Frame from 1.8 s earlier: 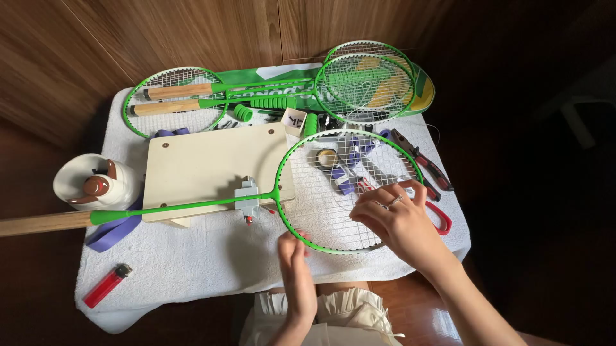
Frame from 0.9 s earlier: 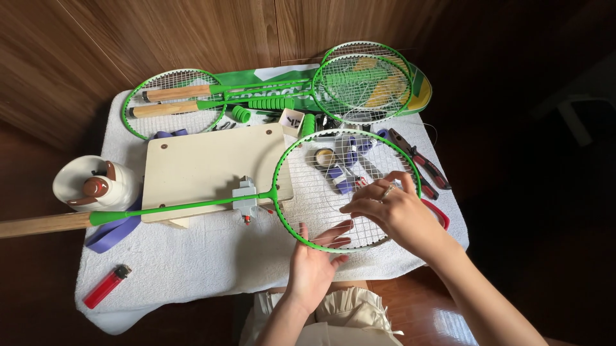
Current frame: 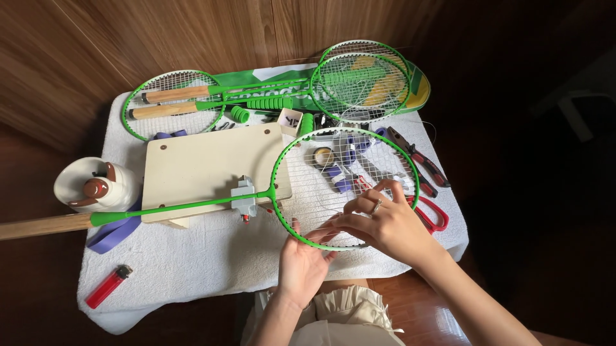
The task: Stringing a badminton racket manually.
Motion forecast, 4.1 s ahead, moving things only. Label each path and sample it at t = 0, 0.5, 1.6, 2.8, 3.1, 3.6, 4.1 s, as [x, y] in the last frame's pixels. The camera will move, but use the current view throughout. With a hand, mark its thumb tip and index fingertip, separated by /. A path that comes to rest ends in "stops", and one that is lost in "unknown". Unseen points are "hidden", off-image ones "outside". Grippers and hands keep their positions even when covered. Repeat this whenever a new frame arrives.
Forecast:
white racket string: [334, 224] [334, 230] [331, 236] [340, 228] [370, 213] [377, 255] [372, 256]
left hand: [294, 222]/[333, 223] [296, 236]/[332, 234] [301, 232]/[332, 237] [319, 245]/[345, 243] [338, 248]/[348, 247] [344, 244]/[353, 246] [341, 237]/[348, 237]
right hand: [347, 233]/[335, 221] [342, 233]/[339, 227] [352, 240]/[338, 241] [345, 238]/[323, 209] [377, 208]/[368, 191] [403, 262]/[399, 268] [399, 272]/[397, 277]

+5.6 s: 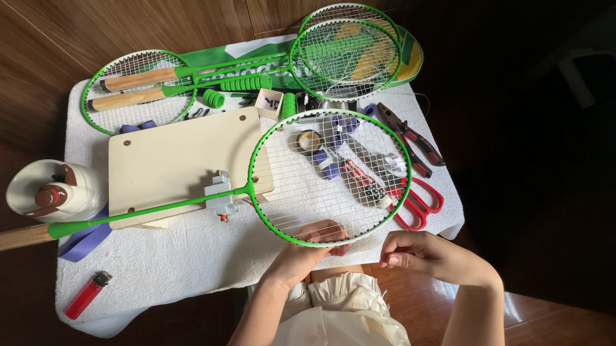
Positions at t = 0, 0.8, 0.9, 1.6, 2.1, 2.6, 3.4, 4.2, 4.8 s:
white racket string: [361, 248] [356, 246] [356, 246] [351, 245] [347, 242] [339, 238] [344, 249] [349, 249] [345, 242]
left hand: [334, 244]/[342, 229] [331, 250]/[338, 225] [331, 249]/[335, 229] [334, 249]/[340, 229] [327, 242]/[336, 229] [329, 241]/[343, 229] [322, 248]/[335, 216] [346, 247]/[354, 248] [344, 256]/[351, 254]
right hand: [390, 260]/[385, 264] [391, 257]/[386, 262] [391, 257]/[385, 262] [390, 256]/[384, 261] [387, 265]/[381, 265] [344, 241]/[353, 225] [353, 258]/[358, 252] [353, 260]/[357, 253] [368, 239]/[349, 227]

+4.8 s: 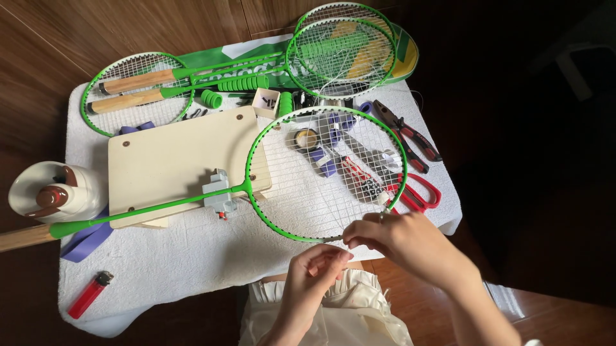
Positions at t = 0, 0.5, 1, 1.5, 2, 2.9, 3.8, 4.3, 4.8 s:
white racket string: [344, 244] [338, 242] [333, 236] [327, 229] [319, 231] [359, 265] [328, 224] [325, 226] [325, 229]
left hand: [343, 258]/[350, 256] [333, 251]/[344, 253] [332, 248]/[336, 237] [323, 232]/[332, 231] [321, 234]/[326, 225] [348, 264]/[353, 271] [339, 258]/[345, 253] stops
right hand: [366, 241]/[347, 228] [346, 242]/[341, 236] [353, 224]/[332, 215] [350, 224]/[336, 219] [341, 232]/[329, 226] [381, 278]/[377, 281] [346, 234]/[347, 233] [344, 233]/[338, 231] [344, 234]/[340, 233]

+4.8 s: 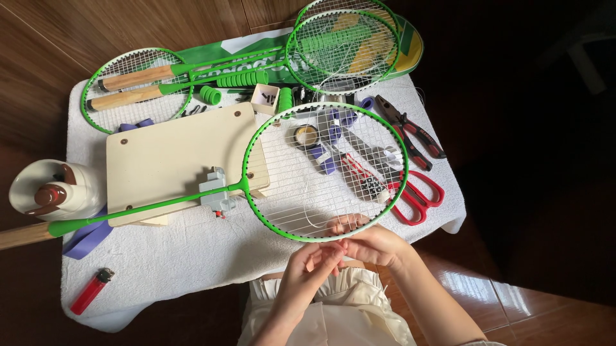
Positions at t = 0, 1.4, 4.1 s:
white racket string: [322, 226] [346, 257] [333, 244]
left hand: [339, 255]/[346, 249] [350, 274]/[349, 259] [329, 231]/[354, 237]
right hand: [342, 231]/[339, 230] [356, 258]/[354, 262] [425, 299]/[431, 272]

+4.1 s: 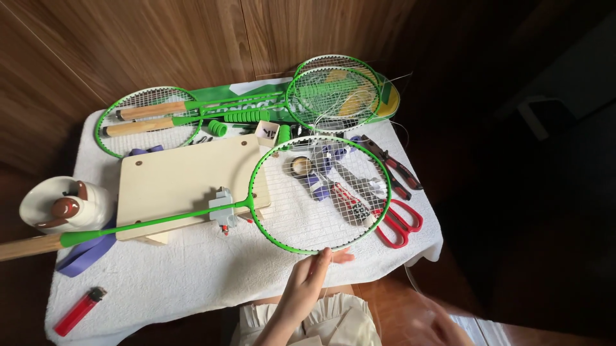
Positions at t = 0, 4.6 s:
green badminton racket with wooden handle: [252, 110] [254, 144]
left hand: [327, 250]/[348, 258] [288, 102]/[284, 101]
right hand: [415, 326]/[419, 300] [468, 287]/[455, 278]

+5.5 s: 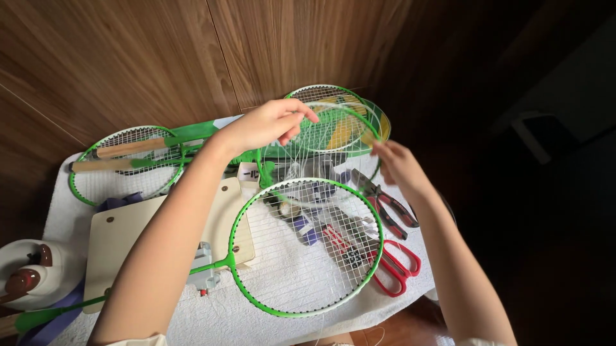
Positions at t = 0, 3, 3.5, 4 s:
white racket string: hidden [327, 321] outside outside
green badminton racket with wooden handle: [231, 160] [220, 173] stops
left hand: [302, 120]/[315, 123] [310, 319]/[334, 312] [311, 319]/[344, 317] [312, 321]/[344, 321]
right hand: [377, 145]/[371, 158] [339, 340]/[333, 338] unknown

